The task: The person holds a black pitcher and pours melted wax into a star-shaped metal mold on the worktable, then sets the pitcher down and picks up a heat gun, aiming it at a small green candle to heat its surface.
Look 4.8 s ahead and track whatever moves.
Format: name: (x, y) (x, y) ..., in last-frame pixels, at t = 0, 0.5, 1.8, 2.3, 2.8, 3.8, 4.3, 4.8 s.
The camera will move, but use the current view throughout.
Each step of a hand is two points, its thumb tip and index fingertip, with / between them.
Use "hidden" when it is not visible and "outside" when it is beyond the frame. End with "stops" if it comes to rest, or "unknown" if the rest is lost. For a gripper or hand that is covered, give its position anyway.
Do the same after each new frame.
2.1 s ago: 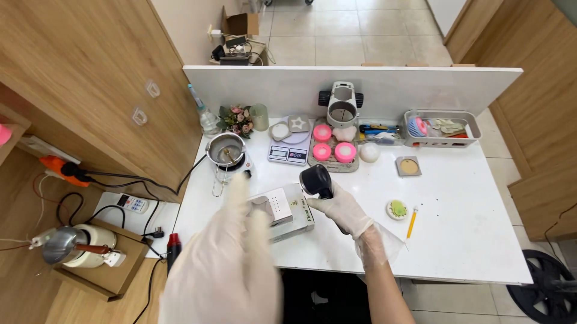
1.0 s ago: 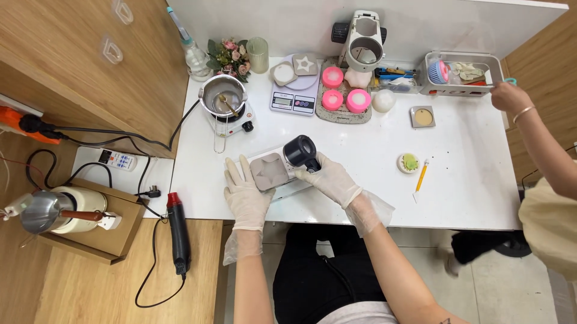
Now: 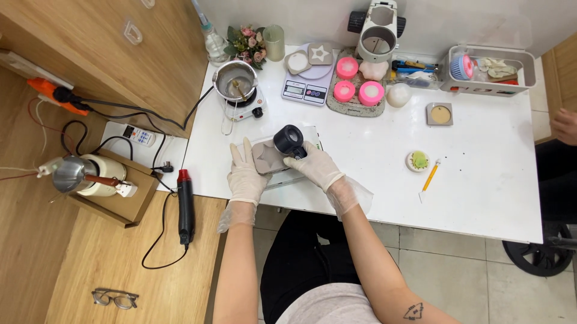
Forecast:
black handheld fan with round head: (291, 143) (278, 155) (306, 134) (279, 149) (288, 145) (298, 133) (297, 136) (285, 143)
right hand: (285, 162)/(296, 150) (283, 176)/(285, 155) (300, 158)/(313, 139) (283, 172)/(288, 150) (288, 169)/(295, 148) (292, 159)/(301, 143) (293, 160)/(302, 142) (285, 167)/(292, 146)

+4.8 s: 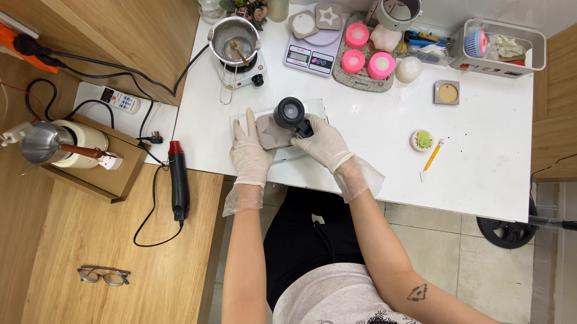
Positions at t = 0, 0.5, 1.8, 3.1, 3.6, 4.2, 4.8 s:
black handheld fan with round head: (292, 116) (289, 117) (297, 125) (340, 106) (335, 109) (320, 122) (322, 124)
right hand: (293, 143)/(299, 119) (290, 145)/(296, 121) (298, 152)/(305, 128) (332, 131)/(343, 115) (328, 131)/(334, 121) (311, 143)/(320, 137) (318, 148)/(326, 135)

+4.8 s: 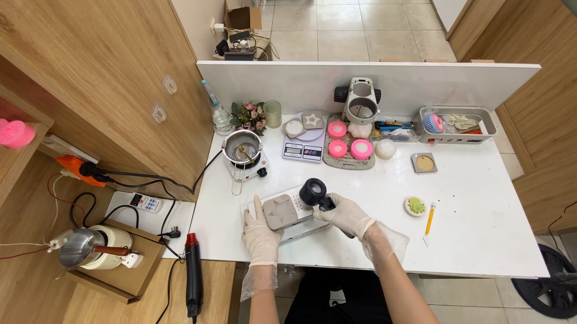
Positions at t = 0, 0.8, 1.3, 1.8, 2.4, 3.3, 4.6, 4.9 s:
black handheld fan with round head: (316, 195) (295, 209) (292, 207) (295, 207) (291, 206) (299, 199) (304, 190) (300, 195)
right hand: (315, 215)/(321, 204) (300, 230)/(305, 208) (297, 229)/(302, 207) (299, 229)/(303, 208) (294, 227)/(300, 207) (301, 222)/(306, 203) (302, 213)/(307, 195) (300, 218)/(304, 201)

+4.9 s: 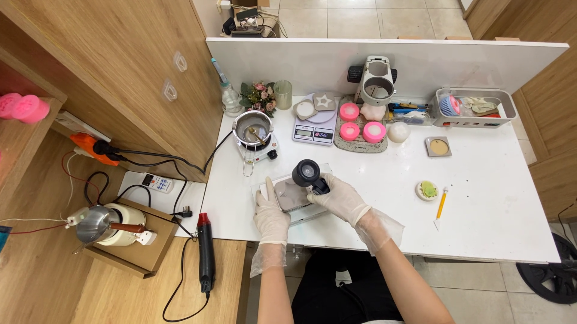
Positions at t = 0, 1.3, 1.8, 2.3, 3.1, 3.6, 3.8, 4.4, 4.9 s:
black handheld fan with round head: (309, 176) (310, 176) (305, 174) (314, 172) (310, 183) (307, 187) (311, 186) stops
left hand: (286, 216)/(265, 176) (265, 220)/(234, 200) unknown
right hand: (309, 199)/(313, 183) (310, 198)/(313, 180) (305, 196)/(307, 179) (311, 194)/(313, 179) (313, 203)/(313, 198) (305, 204)/(309, 197) (309, 202)/(314, 198) (309, 203)/(315, 199) (312, 202)/(317, 203)

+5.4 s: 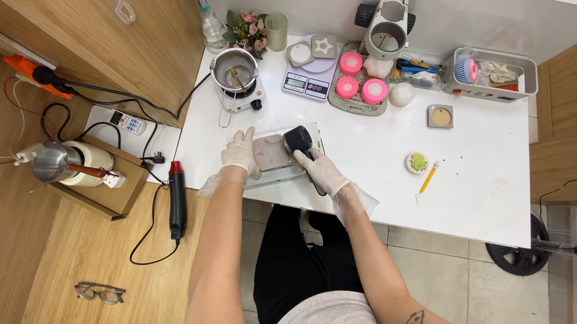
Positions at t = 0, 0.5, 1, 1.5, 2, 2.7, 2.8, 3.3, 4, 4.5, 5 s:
black handheld fan with round head: (300, 142) (300, 142) (295, 146) (292, 149) stops
right hand: (295, 154)/(299, 160) (295, 153)/(298, 160) (289, 159)/(295, 158) (287, 163)/(295, 166) stops

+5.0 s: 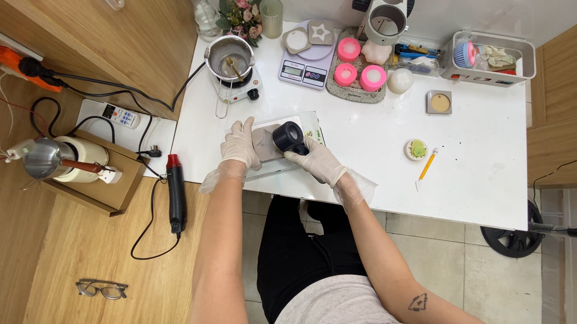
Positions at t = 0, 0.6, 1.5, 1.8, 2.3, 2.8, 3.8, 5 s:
right hand: (285, 156)/(292, 151) (286, 156)/(292, 151) (286, 155)/(292, 152) (287, 155)/(290, 149) (289, 156)/(287, 146) (289, 156)/(289, 149) (290, 156)/(296, 145) (291, 161)/(304, 149)

